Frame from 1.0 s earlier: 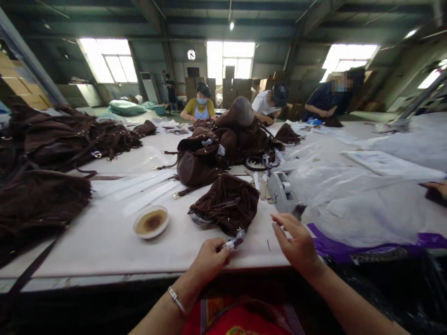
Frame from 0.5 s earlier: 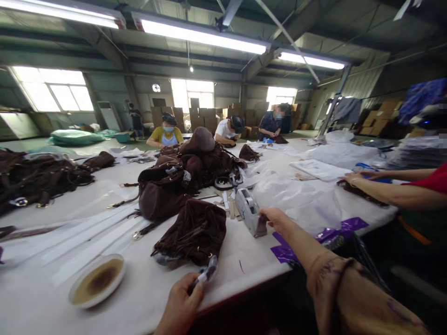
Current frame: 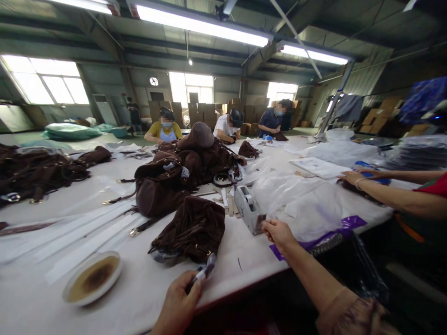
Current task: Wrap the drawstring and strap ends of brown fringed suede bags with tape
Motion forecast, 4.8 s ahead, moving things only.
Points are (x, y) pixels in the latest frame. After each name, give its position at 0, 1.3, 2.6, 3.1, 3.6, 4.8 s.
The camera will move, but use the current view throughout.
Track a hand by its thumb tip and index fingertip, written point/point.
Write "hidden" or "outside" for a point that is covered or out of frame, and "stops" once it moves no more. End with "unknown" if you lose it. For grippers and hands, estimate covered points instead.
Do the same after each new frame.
brown fringed suede bag: (193, 230) (193, 230) (193, 227) (189, 229) (198, 223) (199, 212)
left hand: (205, 276)/(205, 283) (202, 292)/(205, 292) (200, 276)/(202, 279) (208, 292)/(215, 283) (169, 269)/(175, 249) (188, 242)/(194, 235)
right hand: (263, 223)/(264, 227) (202, 280)/(211, 290) (207, 274)/(206, 278) (205, 273)/(210, 280) (220, 262)/(217, 253) (219, 234)/(215, 238)

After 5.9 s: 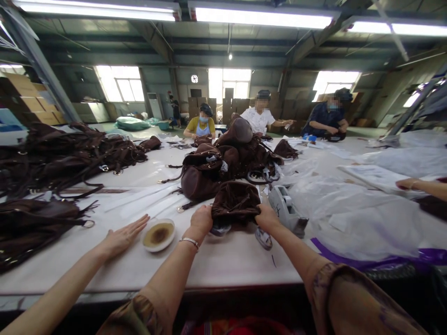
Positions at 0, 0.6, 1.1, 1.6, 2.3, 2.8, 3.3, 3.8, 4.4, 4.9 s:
brown fringed suede bag: (236, 202) (235, 212) (235, 217) (235, 214) (232, 216) (235, 215) stops
left hand: (135, 229)/(146, 224) (205, 229)/(207, 223) (209, 236)/(211, 237) (210, 234)/(213, 235) (201, 233)/(200, 236) (206, 234)/(209, 228) (206, 234)/(209, 226) (205, 234)/(205, 233) (206, 231)/(206, 234) (202, 232)/(205, 233)
right hand: (258, 216)/(255, 211) (263, 230)/(259, 221) (265, 237)/(260, 227) (260, 231)/(257, 227) (265, 234)/(258, 229) (260, 232)/(261, 218) (241, 239)/(236, 239) (228, 241)/(229, 241) (222, 240)/(222, 236) unknown

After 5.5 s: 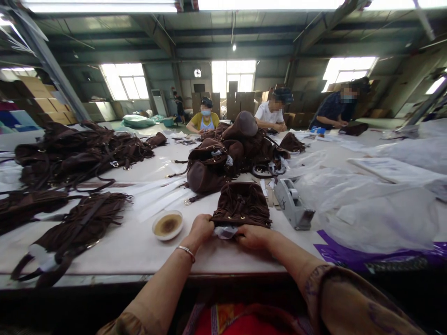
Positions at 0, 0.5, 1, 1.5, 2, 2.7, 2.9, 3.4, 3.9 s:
left hand: (210, 224)/(216, 225) (225, 220)/(224, 215) (243, 227)/(243, 234) (248, 239)/(250, 238) (247, 237)/(250, 239) (248, 239)/(249, 240) (246, 238)/(250, 239) (248, 236)/(252, 237) (243, 230)/(250, 237)
right hand: (238, 240)/(232, 241) (248, 213)/(250, 210) (247, 249)/(235, 242) (253, 242)/(252, 250) (245, 250)/(248, 262) (267, 239)/(261, 230) (268, 256)/(261, 255) (241, 245)/(247, 256) (240, 251)/(247, 262)

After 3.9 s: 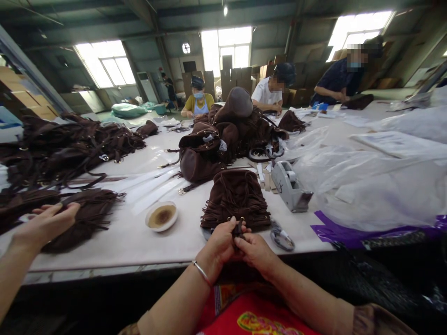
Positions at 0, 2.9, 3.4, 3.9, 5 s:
small white wrapping paper sheet: hidden hidden hidden (310, 260) (267, 247)
left hand: (237, 218)/(244, 224) (250, 223)/(244, 226) (243, 222)/(242, 231) (241, 223)/(243, 229) (239, 238)/(238, 239)

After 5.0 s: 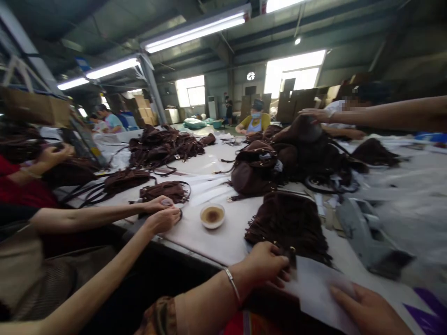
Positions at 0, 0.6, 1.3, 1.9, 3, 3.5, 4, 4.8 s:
brown fringed suede bag: (288, 228) (290, 224) (287, 223) (287, 221) (285, 223) (281, 221) (282, 219) (280, 222)
small white wrapping paper sheet: (323, 293) (296, 274) (288, 270) (285, 265) (283, 264) (273, 255) stops
left hand: (290, 264)/(289, 265) (284, 261)/(285, 262) (281, 251)/(280, 264) (283, 245)/(283, 253) (287, 252)/(291, 263) (279, 239)/(278, 255) (284, 242)/(278, 257) (273, 242)/(277, 259)
right hand: (331, 287)/(325, 290) (291, 260)/(286, 258) (288, 255)/(283, 253) (291, 255)/(291, 262) (289, 262)/(279, 256) (362, 263)/(348, 252) (391, 234)/(395, 239) (325, 260)/(330, 272)

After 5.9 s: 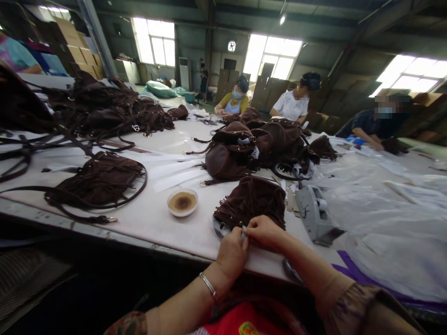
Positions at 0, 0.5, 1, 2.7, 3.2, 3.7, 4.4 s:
brown fringed suede bag: (251, 204) (255, 205) (256, 204) (257, 208) (259, 208) (254, 208) (253, 208)
small white wrapping paper sheet: (244, 236) (246, 246) (247, 244) (247, 242) (249, 242) (245, 242) (244, 239)
left hand: (245, 237)/(245, 237) (248, 233)/(248, 238) (249, 229)/(249, 234) (253, 242)/(247, 251) (255, 242)/(246, 247) (254, 244)/(244, 246) (244, 250)/(243, 243)
right hand: (247, 233)/(250, 238) (251, 236)/(252, 231) (254, 232)/(257, 242) (341, 215)/(337, 215) (346, 223)/(346, 227) (320, 241)/(320, 247) (244, 244)/(247, 254)

